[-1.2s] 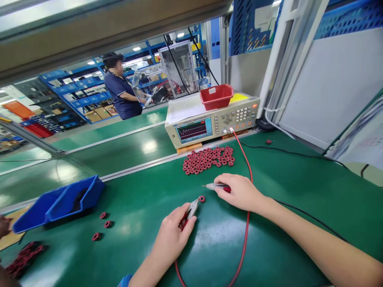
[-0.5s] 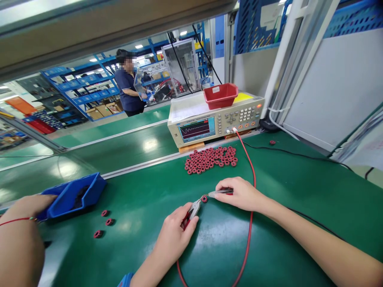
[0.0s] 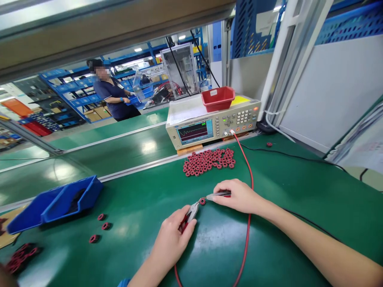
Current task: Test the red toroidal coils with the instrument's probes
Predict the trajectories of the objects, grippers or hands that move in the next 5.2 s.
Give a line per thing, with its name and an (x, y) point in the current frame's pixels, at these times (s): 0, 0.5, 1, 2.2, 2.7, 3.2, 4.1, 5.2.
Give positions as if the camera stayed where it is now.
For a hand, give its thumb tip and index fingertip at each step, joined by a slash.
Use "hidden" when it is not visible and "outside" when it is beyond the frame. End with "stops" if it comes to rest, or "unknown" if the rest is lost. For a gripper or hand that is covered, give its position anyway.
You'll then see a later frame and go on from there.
test clip probe with red lead: (191, 212) (192, 212) (191, 212) (192, 212) (192, 212) (191, 212) (176, 218) (180, 204)
test clip probe with black lead: (217, 195) (214, 194) (214, 194) (213, 192) (220, 192) (215, 200) (219, 201) (234, 181)
left hand: (194, 220)/(194, 208) (194, 220)/(194, 208) (194, 221)/(195, 209) (194, 221)/(195, 209) (194, 220)/(194, 209) (194, 220)/(195, 209) (177, 226)/(179, 232) (182, 209)/(183, 201)
right hand: (213, 197)/(215, 199) (210, 197)/(210, 196) (210, 197)/(210, 196) (210, 195)/(209, 193) (217, 196)/(217, 195) (214, 205)/(213, 202) (217, 203)/(216, 203) (230, 180)/(235, 185)

